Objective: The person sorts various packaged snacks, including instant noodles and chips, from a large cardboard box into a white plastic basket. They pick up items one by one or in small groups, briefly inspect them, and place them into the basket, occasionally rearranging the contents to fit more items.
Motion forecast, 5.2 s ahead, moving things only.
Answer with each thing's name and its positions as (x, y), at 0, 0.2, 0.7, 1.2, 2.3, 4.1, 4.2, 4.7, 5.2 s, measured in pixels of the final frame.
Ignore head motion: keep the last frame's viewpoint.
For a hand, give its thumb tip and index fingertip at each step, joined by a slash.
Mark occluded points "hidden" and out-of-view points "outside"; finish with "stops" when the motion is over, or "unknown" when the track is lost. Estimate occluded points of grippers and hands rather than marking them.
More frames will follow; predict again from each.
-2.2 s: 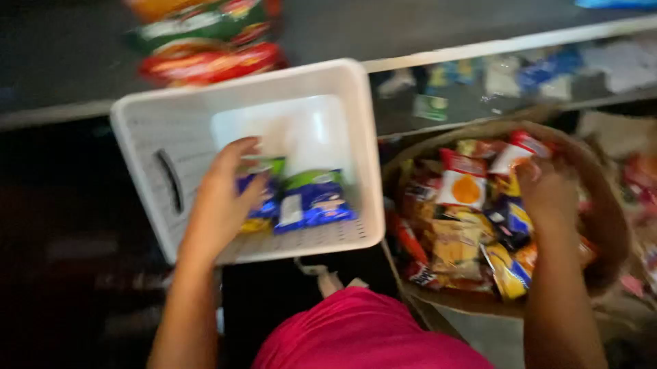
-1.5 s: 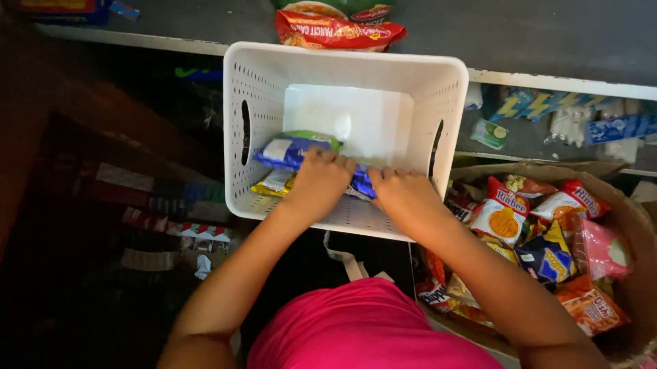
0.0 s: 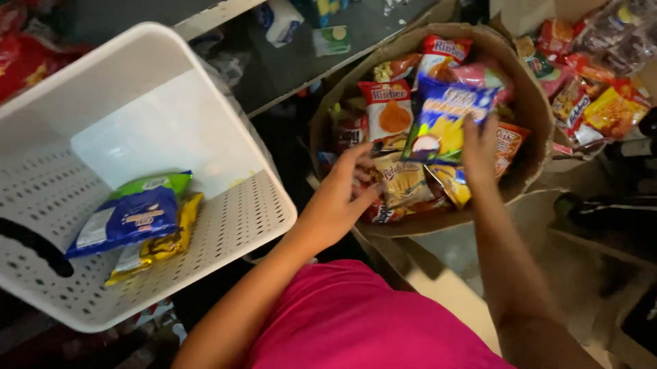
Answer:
blue fish crackers bag: (449, 121) (419, 158) (413, 152) (413, 160) stops
blue fish crackers bag: (133, 215) (133, 215) (133, 215) (133, 215) (210, 160) (397, 218) stops
yellow Pillows snack bag: (159, 246) (159, 246) (159, 246) (159, 246) (159, 246) (159, 246) (159, 246) (160, 223) (164, 222)
left hand: (381, 189)/(370, 144) (385, 202)/(382, 156) (277, 184)/(268, 127) (37, 280)/outside (99, 266)/(2, 226) (388, 255)/(405, 218) (323, 255)/(339, 210) (115, 286)/(102, 265) (80, 278)/(72, 269)
right hand: (469, 117)/(479, 105) (437, 152)/(454, 145) (383, 172)/(392, 146) (302, 111)/(291, 89) (201, 201)/(195, 135) (402, 202)/(385, 189) (380, 204)/(383, 175) (186, 216)/(149, 199) (153, 260)/(102, 208)

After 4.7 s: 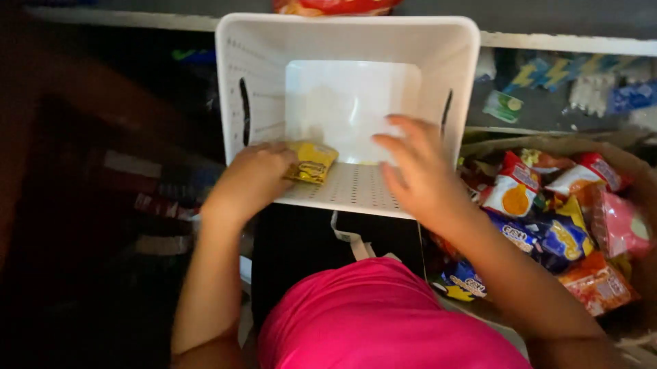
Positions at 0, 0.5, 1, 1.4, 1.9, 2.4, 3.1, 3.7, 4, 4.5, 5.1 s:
white plastic basket: (347, 115) (347, 115) (347, 115) (347, 115) (347, 115) (347, 115) (346, 129) (324, 128) (315, 115) stops
yellow Pillows snack bag: (308, 162) (332, 161) (472, 144) (568, 226) (571, 287) (547, 272) (478, 267) stops
red noodle packet: (337, 5) (337, 5) (337, 5) (337, 5) (337, 5) (337, 5) (337, 5) (337, 5) (348, 14) outside (403, 136)
left hand: (289, 182)/(293, 162) (295, 160)/(297, 151) (426, 188)/(410, 139) (514, 252)/(519, 221) (505, 266)/(517, 240) (526, 288)/(546, 263) (253, 132)/(199, 93) (242, 94)/(204, 51) (304, 33)/outside outside (378, 140)/(379, 121)
right hand: (393, 165)/(390, 136) (335, 181)/(338, 124) (499, 152)/(519, 117) (600, 226)/(619, 214) (538, 269)/(593, 277) (494, 261)/(539, 254) (455, 156)/(493, 108) (443, 88)/(482, 19) (373, 33)/outside outside (437, 135)/(432, 79)

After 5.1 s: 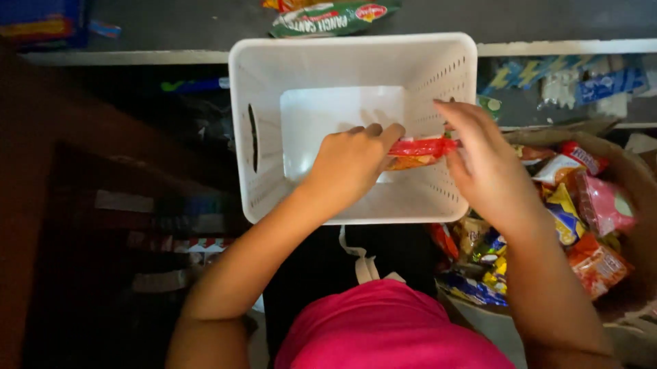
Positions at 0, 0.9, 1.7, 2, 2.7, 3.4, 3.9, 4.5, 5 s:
red noodle packet: (416, 153) (395, 189) (407, 207) stops
green noodle packet: (334, 18) (334, 18) (345, 20) (362, 14) (430, 123) (399, 164) (414, 188) stops
orange noodle packet: outside outside outside outside outside outside outside (358, 31) (404, 12)
left hand: (392, 157)/(392, 139) (390, 161)/(393, 145) (317, 36)/(316, 24) (336, 44)/outside (397, 130)/(388, 101) (371, 173)/(383, 156) (365, 86)/(372, 52) (332, 56)/(319, 19) (353, 28)/outside
right hand: (452, 152)/(448, 101) (403, 182)/(410, 163) (356, 38)/outside (394, 28)/outside (471, 114)/(472, 73) (427, 175)/(419, 169) (424, 103)/(424, 82) (382, 47)/(388, 9) outside

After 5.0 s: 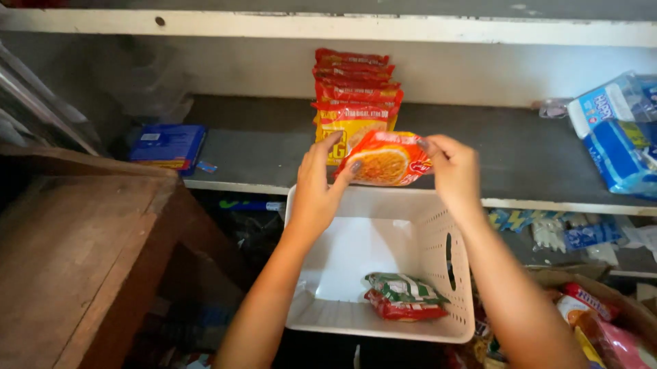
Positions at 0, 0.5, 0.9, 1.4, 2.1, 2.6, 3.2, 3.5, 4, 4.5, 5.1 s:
orange noodle packet: (386, 159) (381, 197) (399, 220) (394, 249) (403, 259) stops
yellow-red Xtra Big noodle packet: (354, 128) (354, 128) (354, 128) (354, 128) (354, 128) (360, 125) (374, 130) (373, 134) (340, 188) (331, 274) (335, 272)
left hand: (355, 166)/(338, 136) (369, 209)/(358, 183) (396, 237)/(389, 216) (395, 249)/(389, 234) (385, 175)/(386, 168) (325, 136)/(319, 122) (347, 137)/(335, 121) (354, 149)/(346, 120) (320, 191)/(314, 164) (345, 276)/(346, 260) (330, 267)/(328, 263)
right hand: (426, 143)/(422, 141) (428, 179)/(419, 184) (432, 214)/(426, 188) (419, 256)/(407, 240) (417, 189)/(412, 179) (399, 145)/(395, 128) (401, 148)/(403, 133) (410, 146)/(409, 131) (425, 196)/(421, 189) (373, 253)/(360, 234) (367, 284)/(354, 274)

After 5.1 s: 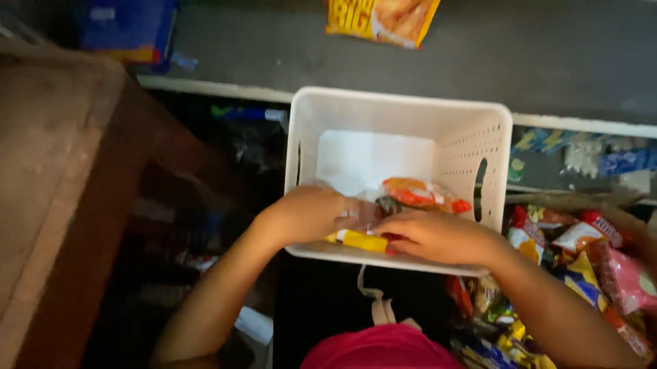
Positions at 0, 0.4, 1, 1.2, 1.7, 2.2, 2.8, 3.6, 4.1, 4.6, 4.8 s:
yellow-red Xtra Big noodle packet: (359, 228) (362, 257) stops
yellow-red Xtra Big noodle packet: (382, 21) (382, 21) (411, 45) (418, 48) (442, 35) (382, 135) (371, 222) (364, 235) stops
cheesy Xtra Big noodle packet: hidden hidden outside outside outside outside outside outside (410, 3) (404, 35) (406, 41)
left hand: (355, 222)/(351, 215) (345, 11)/outside (373, 50)/(357, 25) (380, 53)/(373, 36) (394, 37)/(381, 14) (353, 167)/(337, 119) (353, 216)/(357, 201) (372, 166)/(374, 150) outside (371, 28)/(369, 14) (364, 28)/(356, 21)
right hand: (395, 242)/(379, 229) (480, 68)/(480, 38) (449, 68)/(453, 53) (449, 61)/(446, 59) (487, 55)/(474, 46) (445, 151)/(432, 140) (375, 241)/(364, 194) (395, 203)/(381, 177) (472, 29)/outside (439, 41)/(438, 35) (450, 44)/(451, 38)

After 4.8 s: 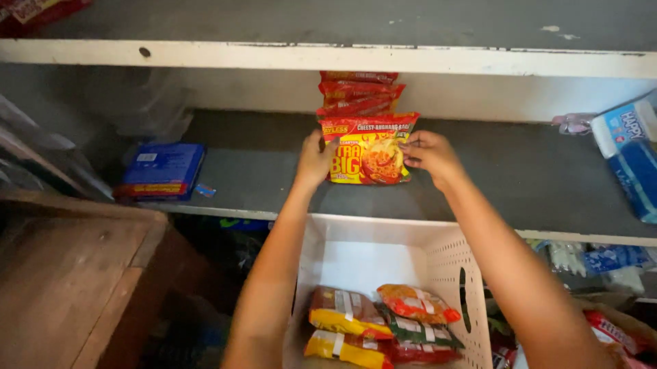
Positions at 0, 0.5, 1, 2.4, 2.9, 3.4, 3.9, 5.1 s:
cheesy Xtra Big noodle packet: (369, 150) (366, 168) (338, 238) (340, 311) stops
yellow-red Xtra Big noodle packet: (357, 106) (357, 106) (357, 106) (357, 106) (362, 146) (354, 158) (394, 184) (379, 238)
left hand: (335, 142)/(329, 137) (333, 166)/(323, 147) (308, 257)/(303, 212) (343, 258)/(342, 237) (341, 159)/(320, 139) (327, 162)/(328, 158) (336, 209)/(344, 201) (351, 278)/(347, 246)
right hand: (405, 148)/(405, 144) (411, 161)/(417, 158) (412, 231)/(406, 221) (369, 286)/(362, 259) (408, 149)/(406, 129) (386, 154)/(382, 149) (434, 191)/(424, 170) (415, 257)/(405, 243)

